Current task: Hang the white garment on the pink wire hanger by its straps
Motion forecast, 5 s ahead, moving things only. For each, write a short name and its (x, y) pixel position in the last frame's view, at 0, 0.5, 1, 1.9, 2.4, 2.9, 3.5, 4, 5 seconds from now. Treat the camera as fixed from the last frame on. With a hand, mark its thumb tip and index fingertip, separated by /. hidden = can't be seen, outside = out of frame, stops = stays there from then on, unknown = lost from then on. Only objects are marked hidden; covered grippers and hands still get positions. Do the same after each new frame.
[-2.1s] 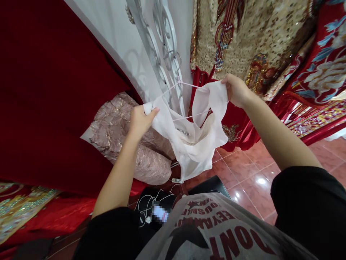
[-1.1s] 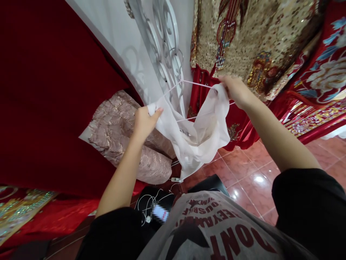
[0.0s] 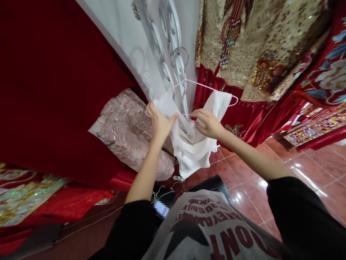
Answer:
white sheer garment: (195, 146) (190, 146) (192, 146) (191, 147) (186, 144) (180, 146) (184, 145) (186, 147) (177, 154)
pink wire hanger: (189, 97) (190, 99) (189, 100) (186, 100) (187, 100) (181, 101) (183, 102) (184, 103) (191, 97)
left hand: (175, 117)/(158, 102) (161, 126)/(151, 115) (180, 125)/(167, 122) (176, 126)/(166, 117) (140, 107)/(138, 105) (128, 113)/(144, 119) (136, 115)/(140, 124) unknown
right hand: (196, 122)/(189, 119) (187, 121)/(183, 123) (187, 123)/(183, 124) (187, 123)/(183, 124) (190, 122)/(184, 123) (181, 123)/(176, 125) (209, 109)/(214, 106) (226, 99)/(227, 107) (192, 109)/(193, 114)

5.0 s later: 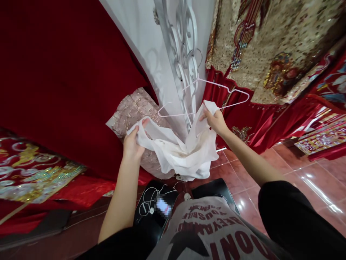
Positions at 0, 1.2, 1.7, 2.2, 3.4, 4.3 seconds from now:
white sheer garment: (184, 150) (199, 143) (190, 144) (194, 144) (199, 144) (210, 139)
left hand: (140, 125)/(142, 122) (178, 101)/(176, 101) (156, 112)/(157, 112) (176, 96)/(175, 93) (173, 95)/(171, 96) (177, 103)/(175, 106)
right hand: (202, 107)/(201, 112) (213, 115)/(214, 119) (209, 113)/(210, 117) unknown

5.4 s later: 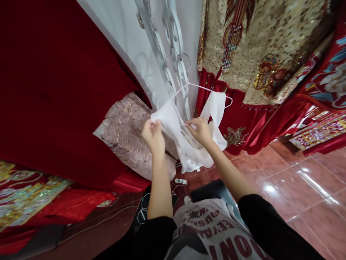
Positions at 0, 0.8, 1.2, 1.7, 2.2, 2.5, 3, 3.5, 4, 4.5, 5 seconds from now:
white sheer garment: (194, 144) (195, 146) (200, 142) (202, 143) (200, 142) (195, 146) (193, 150) (186, 151) (184, 151) (191, 147) (199, 146)
pink wire hanger: (191, 102) (190, 103) (189, 101) (189, 101) (189, 101) (189, 101) (187, 105) (186, 105) (180, 106) (184, 106) (192, 105)
left hand: (158, 120)/(157, 122) (167, 130)/(166, 127) (170, 130)/(171, 130) (161, 122)/(163, 128) (174, 128)/(165, 129) (169, 132)/(169, 133) (166, 136)/(166, 138) (125, 111)/(117, 105) (127, 126)/(149, 129) (142, 119)/(152, 131) (152, 120)/(159, 131)
right hand: (185, 124)/(184, 125) (191, 125)/(187, 122) (216, 103)/(217, 99) (243, 83)/(240, 89) (229, 134)/(231, 131) (197, 119)/(194, 117) (191, 123)/(192, 126) (186, 124)/(187, 127) (180, 126)/(181, 128) (211, 104)/(212, 110) (232, 94)/(230, 103)

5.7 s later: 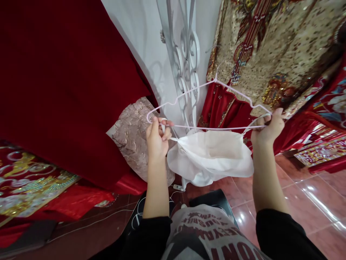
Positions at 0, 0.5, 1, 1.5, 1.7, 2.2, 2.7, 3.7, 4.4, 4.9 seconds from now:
white sheer garment: (208, 155) (197, 161) (193, 162) (197, 169) (193, 168) (184, 165) (182, 160) (188, 158) (200, 151) (191, 153)
pink wire hanger: (211, 106) (193, 112) (189, 118) (194, 113) (194, 113) (191, 116) (192, 116) (189, 116) (191, 115) (189, 113)
left hand: (154, 109)/(163, 125) (146, 110)/(150, 123) (148, 127)/(153, 137) (164, 151)/(167, 146) (156, 151)/(155, 143) (143, 152)/(141, 148) (153, 132)/(151, 127) (165, 123)/(163, 130) (166, 120)/(162, 128) (149, 135)/(149, 135)
right hand: (287, 100)/(269, 121) (266, 114)/(250, 131) (243, 103)/(237, 122) (231, 139)/(228, 141) (222, 141)/(219, 135) (199, 123)/(200, 112) (201, 128)/(199, 117) (203, 127)/(202, 119) (219, 109)/(221, 112) (207, 125)/(200, 125)

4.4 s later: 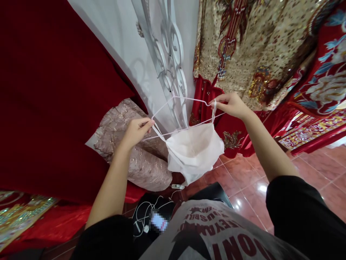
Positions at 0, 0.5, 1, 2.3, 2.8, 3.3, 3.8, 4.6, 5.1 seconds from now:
white sheer garment: (194, 150) (185, 154) (183, 156) (185, 164) (190, 157) (193, 147) (186, 147) (186, 144) (181, 146)
left hand: (155, 122)/(151, 131) (138, 139)/(139, 139) (165, 151)/(166, 153) (167, 124)/(174, 110) (154, 123)/(158, 124) (155, 123)/(154, 115) (160, 154)/(152, 154) (214, 154)/(211, 152) (209, 154)/(209, 154)
right hand: (209, 105)/(211, 108) (199, 123)/(192, 124) (181, 130)/(183, 132) (177, 132)/(180, 135) (197, 125)/(193, 123) unknown

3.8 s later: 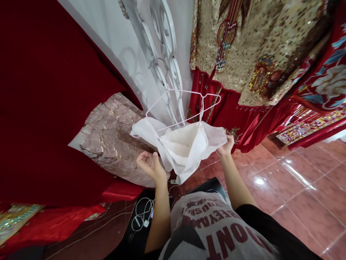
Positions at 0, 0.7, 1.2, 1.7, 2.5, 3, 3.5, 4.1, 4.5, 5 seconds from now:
white sheer garment: (183, 146) (182, 144) (177, 146) (182, 150) (180, 149) (179, 149) (179, 153) (175, 162) (158, 183) (146, 189)
pink wire hanger: (176, 108) (176, 108) (176, 108) (176, 108) (177, 107) (178, 107) (179, 107) (177, 108) (177, 108) (171, 113)
left hand: (155, 154)/(146, 154) (211, 153)/(209, 151) (207, 153)/(207, 153) (224, 157)/(229, 147) (200, 134)/(203, 122) (161, 128)/(146, 121) (155, 133)/(139, 132) (157, 141)/(157, 145) (130, 125)/(130, 124) (113, 150)/(118, 145)
right hand: (224, 135)/(223, 136) (211, 156)/(211, 157) (220, 144)/(223, 149) (223, 147)/(215, 143) unknown

